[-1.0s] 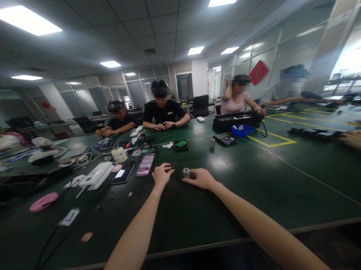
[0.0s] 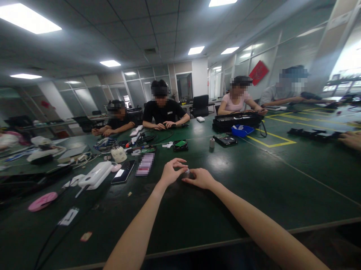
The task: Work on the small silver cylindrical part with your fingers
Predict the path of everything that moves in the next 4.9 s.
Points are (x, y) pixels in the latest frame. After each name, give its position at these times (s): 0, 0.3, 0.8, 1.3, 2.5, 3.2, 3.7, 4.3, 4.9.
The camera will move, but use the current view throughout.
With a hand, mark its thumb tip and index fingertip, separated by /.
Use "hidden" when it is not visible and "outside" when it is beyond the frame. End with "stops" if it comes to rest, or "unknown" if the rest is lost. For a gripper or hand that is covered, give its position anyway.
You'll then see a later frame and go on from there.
left hand: (188, 169)/(187, 163) (186, 163)/(185, 162) (186, 163)/(185, 160) (186, 163)/(185, 160) (190, 168)/(188, 163) (172, 170)/(171, 167) (181, 167)/(178, 163) (188, 169)/(187, 163) (185, 164)/(185, 161)

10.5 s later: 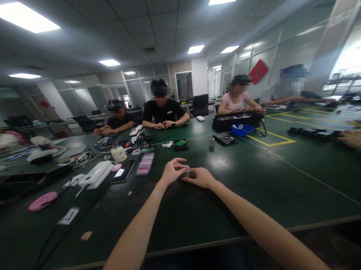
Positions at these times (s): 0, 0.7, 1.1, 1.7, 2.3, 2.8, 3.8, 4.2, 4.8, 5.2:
left hand: (189, 168)/(186, 161) (187, 168)/(186, 162) (188, 168)/(185, 162) (171, 168)/(170, 165) (183, 165)/(182, 161) (185, 167)/(185, 161) (180, 162)/(183, 170) (183, 159)/(186, 166) (189, 165)/(190, 164) (188, 168)/(186, 162)

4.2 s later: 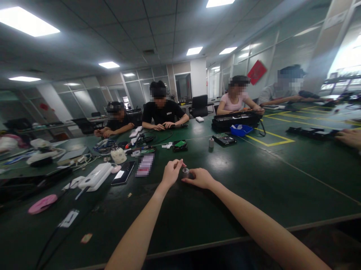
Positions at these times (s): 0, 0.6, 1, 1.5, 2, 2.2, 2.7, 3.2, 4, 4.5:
left hand: (183, 160)/(185, 167) (188, 166)/(190, 164) (188, 169)/(185, 162) (189, 169)/(187, 164) (187, 169)/(185, 163) (183, 164)/(180, 161) (168, 168)/(167, 166) (174, 167)/(172, 163) (186, 167)/(185, 166) (185, 163)/(185, 160)

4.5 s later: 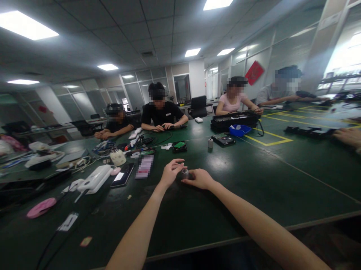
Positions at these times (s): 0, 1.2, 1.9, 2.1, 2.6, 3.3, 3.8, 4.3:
left hand: (185, 164)/(184, 161) (184, 162)/(186, 161) (184, 163)/(186, 161) (183, 162)/(184, 162) (184, 162)/(185, 161) (182, 161)/(184, 161) (187, 169)/(185, 162) (170, 170)/(168, 167)

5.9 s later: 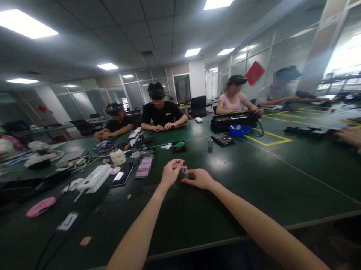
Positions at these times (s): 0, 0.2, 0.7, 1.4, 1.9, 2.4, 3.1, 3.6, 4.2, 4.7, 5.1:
left hand: (183, 162)/(184, 162) (182, 162)/(182, 162) (182, 161)/(184, 160) (183, 162)/(184, 159) (181, 161)/(183, 161) (184, 162)/(186, 161) (183, 161)/(184, 160) (188, 171)/(187, 161) (183, 164)/(180, 160) unknown

